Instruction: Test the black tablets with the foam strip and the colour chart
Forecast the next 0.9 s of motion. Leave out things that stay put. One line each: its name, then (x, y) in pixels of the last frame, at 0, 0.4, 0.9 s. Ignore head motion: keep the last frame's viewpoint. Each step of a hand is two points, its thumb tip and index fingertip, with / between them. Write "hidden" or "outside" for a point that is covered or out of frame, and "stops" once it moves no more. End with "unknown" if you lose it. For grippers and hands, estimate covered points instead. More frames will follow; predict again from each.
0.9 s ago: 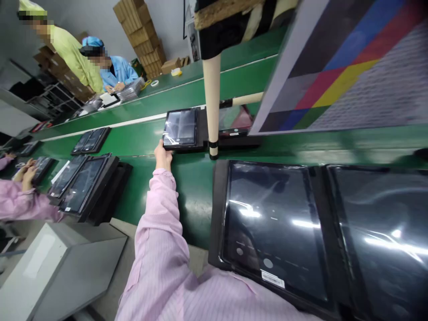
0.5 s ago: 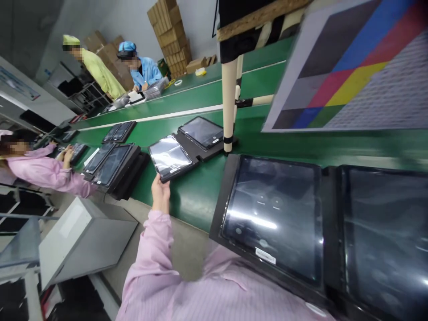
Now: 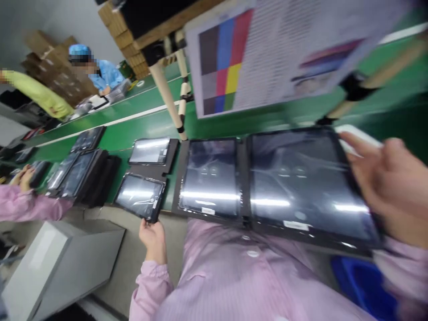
left hand: (140, 210)/(146, 208) (165, 207)/(160, 197) (205, 179)/(208, 168)
right hand: (382, 135)/(330, 131) (414, 161)/(377, 137) (320, 181)/(294, 173)

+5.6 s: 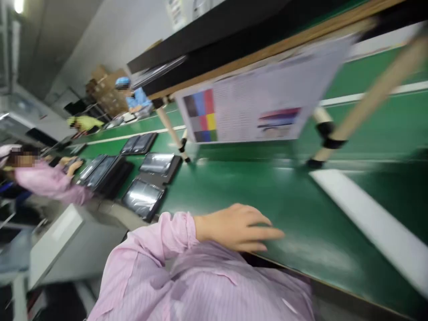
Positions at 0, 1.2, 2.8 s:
black foam tray with two tablets: (152, 182) (143, 182) (151, 176)
black foam tablet tray: (139, 144) (139, 144) (151, 136)
black tablet: (130, 144) (130, 144) (139, 135)
black tablet: (145, 142) (145, 142) (154, 131)
left hand: (267, 253)/(278, 243) (135, 182)/(133, 183) (142, 138)/(146, 138)

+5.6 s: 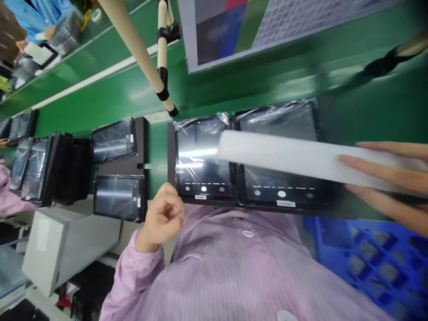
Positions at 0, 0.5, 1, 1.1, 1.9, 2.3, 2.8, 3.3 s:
white foam strip: hidden hidden (314, 166) (311, 166) outside outside outside outside
left hand: (185, 213)/(182, 212) (198, 203)/(204, 192) (194, 199)/(204, 182) (204, 199)/(216, 184) (293, 210)/(296, 195) (258, 208)/(265, 197) (242, 204)/(251, 194) (237, 208)/(247, 200)

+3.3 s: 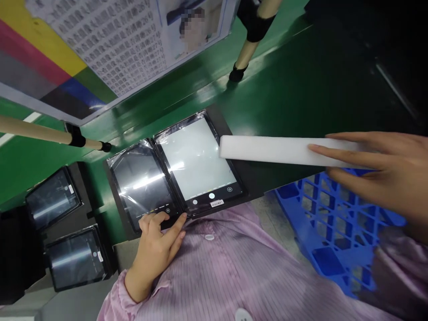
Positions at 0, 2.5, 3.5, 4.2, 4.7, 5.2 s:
white foam strip: (304, 151) (314, 132) stops
black foam tablet tray: (169, 174) (168, 180) outside stops
black tablet: (142, 185) (141, 187) (130, 204) (122, 183) (119, 233) (136, 237)
black tablet: (197, 163) (195, 170) hidden (231, 220) stops
left hand: (177, 227)/(184, 215) (147, 225)/(120, 207) (79, 306)/(79, 254) (167, 243)/(68, 249) (68, 296)/(75, 232) (91, 264)/(88, 221)
right hand: (325, 160)/(311, 148) (228, 185)/(239, 150) unknown

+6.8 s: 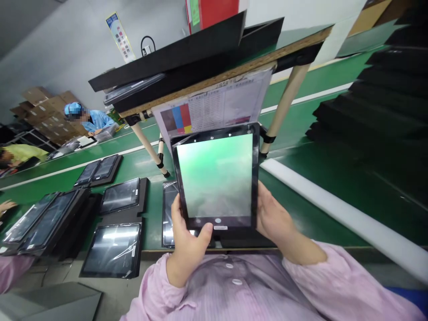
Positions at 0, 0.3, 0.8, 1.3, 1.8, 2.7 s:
black tablet: (217, 178) (208, 174) (209, 174) (204, 187) (229, 198) (229, 202)
left hand: (207, 221)/(179, 195) (213, 222)/(170, 198) (216, 220)/(170, 198) (168, 212)/(164, 195) (189, 207)/(179, 192) (177, 215)/(179, 207)
right hand: (258, 189)/(237, 174) (248, 179)/(223, 181) (246, 179)/(221, 179) (251, 186)/(224, 179) (262, 181)/(259, 148) (237, 205)/(229, 198)

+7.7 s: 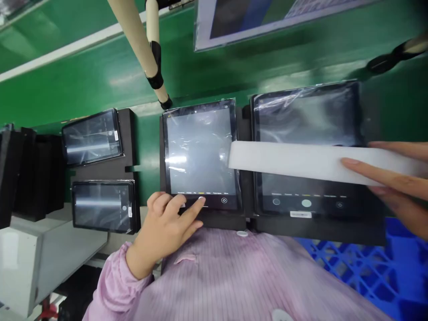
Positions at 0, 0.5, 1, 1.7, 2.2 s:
white foam strip: hidden (331, 166) outside outside hidden
left hand: (198, 220)/(202, 203) (200, 224)/(205, 207) (306, 230)/(325, 217) (297, 231)/(312, 217) (227, 226)/(232, 209)

